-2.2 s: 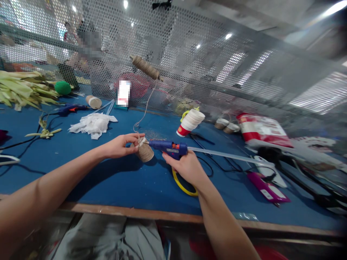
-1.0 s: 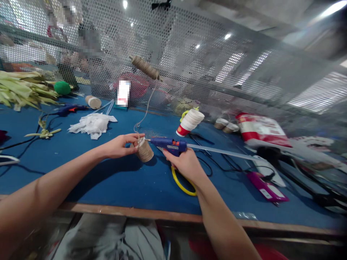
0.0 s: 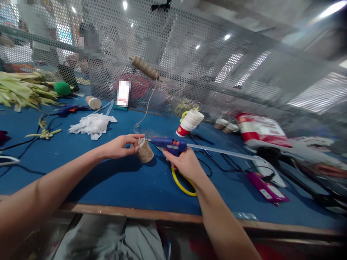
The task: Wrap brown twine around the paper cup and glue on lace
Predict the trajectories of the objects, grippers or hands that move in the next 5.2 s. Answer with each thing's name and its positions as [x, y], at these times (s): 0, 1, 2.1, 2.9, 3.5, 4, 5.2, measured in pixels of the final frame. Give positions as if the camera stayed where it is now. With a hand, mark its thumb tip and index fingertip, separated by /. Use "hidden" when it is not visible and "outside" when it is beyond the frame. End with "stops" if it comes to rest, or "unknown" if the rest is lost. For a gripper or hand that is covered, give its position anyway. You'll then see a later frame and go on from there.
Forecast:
blue hot glue gun: [171, 146] [167, 150] [173, 139] [164, 134] [168, 135] [173, 137] [173, 137]
left hand: [139, 151]/[136, 152] [139, 150]/[135, 152] [139, 151]/[135, 153] [138, 150]/[135, 152] [141, 150]/[138, 153] [142, 152]/[140, 156] [146, 156]/[143, 152]
right hand: [164, 151]/[170, 160] [162, 156]/[166, 164] [166, 144]/[169, 147] [158, 130]/[161, 134] [146, 133]/[147, 135] [153, 137]/[154, 139] [153, 138]/[153, 141]

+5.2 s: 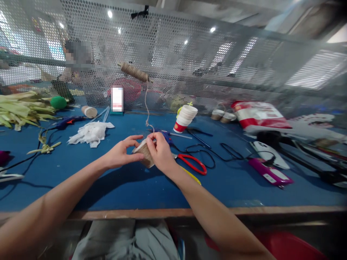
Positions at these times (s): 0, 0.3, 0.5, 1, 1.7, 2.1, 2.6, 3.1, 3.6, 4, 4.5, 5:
twine-wrapped paper cup: [145, 154] [145, 153] [146, 155] [145, 155] [142, 159] [142, 155] [139, 162] [139, 158] [136, 159] [137, 151] [141, 150] [140, 152]
left hand: [144, 156]/[141, 153] [144, 155]/[142, 156] [144, 156]/[140, 157] [143, 157]/[140, 156] [140, 152]/[139, 154] [139, 150]/[138, 151] [142, 148]/[140, 153] [146, 172]/[143, 156] [130, 160]/[138, 156] [132, 154]/[136, 151] [137, 150]/[133, 152] [136, 151]/[132, 152]
right hand: [148, 138]/[149, 141] [147, 139]/[148, 142] [148, 138]/[149, 141] [148, 139]/[148, 141] [145, 142]/[145, 145] [146, 141]/[146, 143] [144, 141]/[145, 143] [143, 141]/[144, 145] [143, 140]/[141, 144] [138, 148]/[138, 140] [150, 135]/[151, 131] [162, 139]/[163, 139]

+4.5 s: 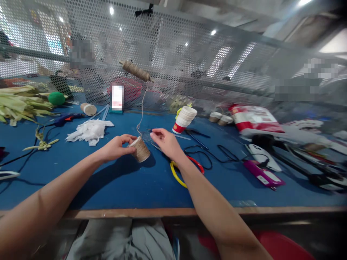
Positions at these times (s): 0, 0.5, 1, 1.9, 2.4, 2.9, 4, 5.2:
twine-wrapped paper cup: [140, 149] [140, 152] [139, 152] [151, 172] [150, 171] [147, 167] [140, 149] [140, 150]
blue hot glue gun: [161, 134] [160, 133] [171, 133] [154, 138] [152, 137] [169, 134] [160, 145] [160, 147]
left hand: [136, 150]/[133, 151] [136, 150]/[132, 152] [133, 153]/[133, 153] [148, 171]/[145, 170] [145, 168]/[153, 153] [142, 166]/[144, 153] [134, 151]/[134, 142] [133, 151]/[135, 143]
right hand: [150, 135]/[151, 131] [161, 138]/[162, 139] [162, 139]/[162, 140] [147, 146]/[146, 142] [146, 144]/[146, 141] [160, 140]/[160, 139] [154, 153]/[161, 162] [154, 154]/[160, 163]

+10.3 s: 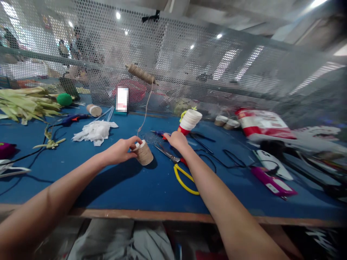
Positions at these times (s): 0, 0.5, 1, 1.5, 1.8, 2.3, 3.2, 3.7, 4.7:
twine-wrapped paper cup: [144, 154] [145, 155] [146, 156] [148, 156] [148, 155] [149, 153] [150, 148] [147, 151] [145, 155]
left hand: [138, 155]/[142, 146] [138, 157]/[145, 148] [140, 157]/[144, 146] [141, 157]/[143, 151] [142, 156]/[144, 150] [142, 154]/[144, 149] [130, 130]/[127, 132] [125, 124]/[122, 137] [146, 156]/[140, 156]

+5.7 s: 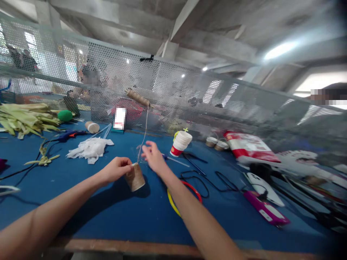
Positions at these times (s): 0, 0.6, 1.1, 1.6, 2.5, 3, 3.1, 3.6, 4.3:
twine-wrapped paper cup: [135, 177] [136, 177] [137, 177] [144, 212] [137, 172] stops
blue hot glue gun: [163, 156] [163, 156] [163, 156] [164, 156] [167, 155] [160, 166] [158, 166] stops
left hand: [135, 167]/[131, 171] [135, 169]/[134, 173] [136, 170]/[133, 173] [143, 200]/[139, 202] [135, 167]/[132, 172] [134, 165]/[130, 169] stops
right hand: [144, 145]/[146, 142] [143, 155]/[140, 161] [141, 157]/[142, 160] [152, 143]/[151, 143] [160, 160]/[161, 164] [154, 172]/[157, 179] [153, 173]/[158, 181] [153, 174]/[153, 179] [154, 174]/[155, 180]

